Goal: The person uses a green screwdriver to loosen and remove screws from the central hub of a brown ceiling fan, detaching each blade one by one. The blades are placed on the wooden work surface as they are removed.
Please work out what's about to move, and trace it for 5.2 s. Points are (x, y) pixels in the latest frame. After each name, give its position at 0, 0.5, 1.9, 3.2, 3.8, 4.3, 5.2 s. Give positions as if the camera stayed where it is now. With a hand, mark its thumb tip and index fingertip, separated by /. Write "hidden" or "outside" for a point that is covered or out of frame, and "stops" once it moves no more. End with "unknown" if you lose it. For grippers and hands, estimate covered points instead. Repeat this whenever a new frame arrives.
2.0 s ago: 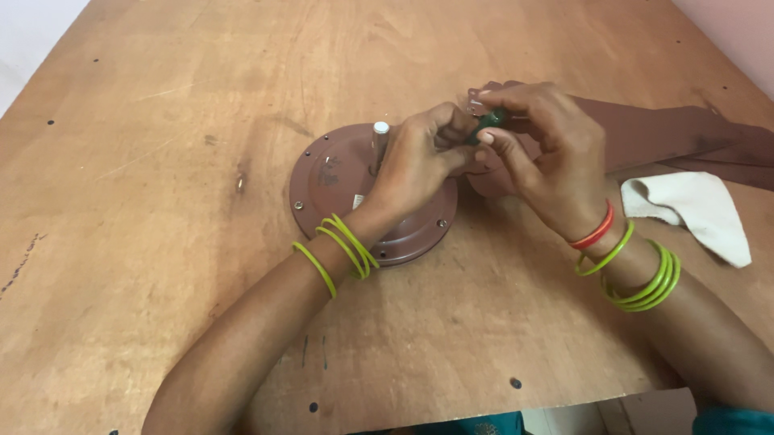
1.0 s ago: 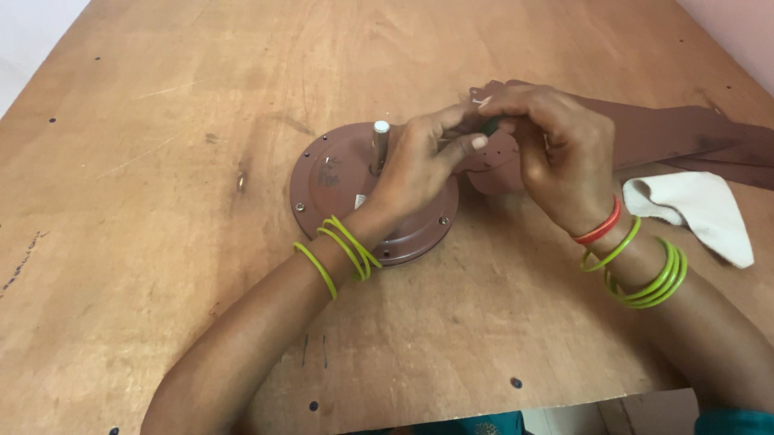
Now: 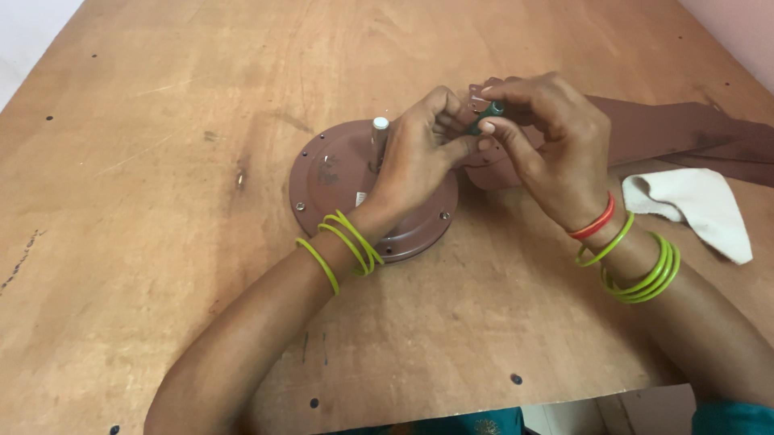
green screwdriver: (483, 121) (485, 120) (482, 123) (477, 117) (468, 105) stops
brown fan blade: (618, 132) (618, 132) (618, 132) (618, 132) (618, 132) (605, 131) (606, 120)
left hand: (483, 137)/(476, 117) (487, 136)/(487, 108) (486, 138)/(490, 105) (486, 132)/(483, 113) (478, 114)/(466, 104) (474, 119)/(465, 109) (477, 121)/(461, 112)
right hand: (484, 117)/(486, 86) (490, 125)/(494, 89) (502, 109)/(487, 87) (517, 112)/(515, 71) (459, 161)/(460, 141) (487, 105)/(486, 99) (516, 151)/(491, 111)

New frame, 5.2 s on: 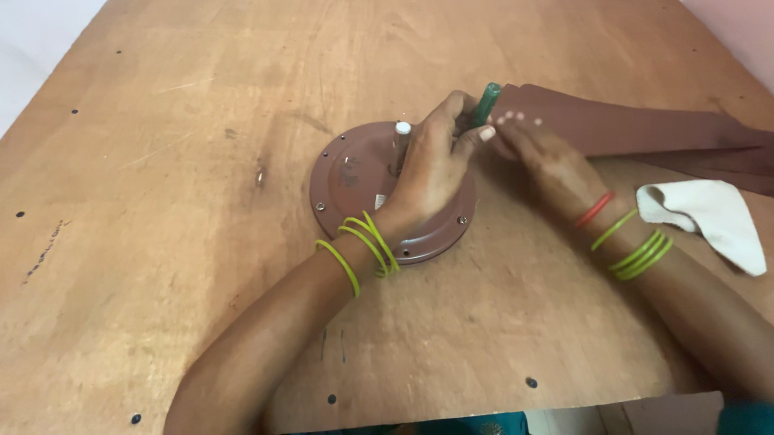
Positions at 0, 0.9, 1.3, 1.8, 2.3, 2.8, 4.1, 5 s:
green screwdriver: (480, 115) (482, 116) (482, 116) (483, 117) (485, 118) (508, 119) (534, 144) (534, 144)
brown fan blade: (622, 128) (620, 105) (621, 106) (619, 95) stops
white cloth: (709, 214) (709, 214) (709, 214) (709, 214) (709, 214) (709, 214) (683, 206) (645, 150)
round brown fan hub: (393, 193) (393, 193) (393, 193) (393, 193) (393, 193) (393, 193) (393, 193) (418, 207)
left hand: (492, 127)/(476, 117) (491, 131)/(478, 114) (491, 130)/(482, 113) (492, 131)/(482, 120) (490, 136)/(486, 122) (491, 143)/(491, 112) (492, 145)/(502, 132) (407, 202)/(391, 156)
right hand: (528, 157)/(504, 117) (513, 101)/(506, 82) (498, 123)/(509, 88) (512, 106)/(522, 88) (503, 101)/(495, 94) (504, 144)/(498, 136) (647, 219)/(677, 181) (662, 151)/(637, 145)

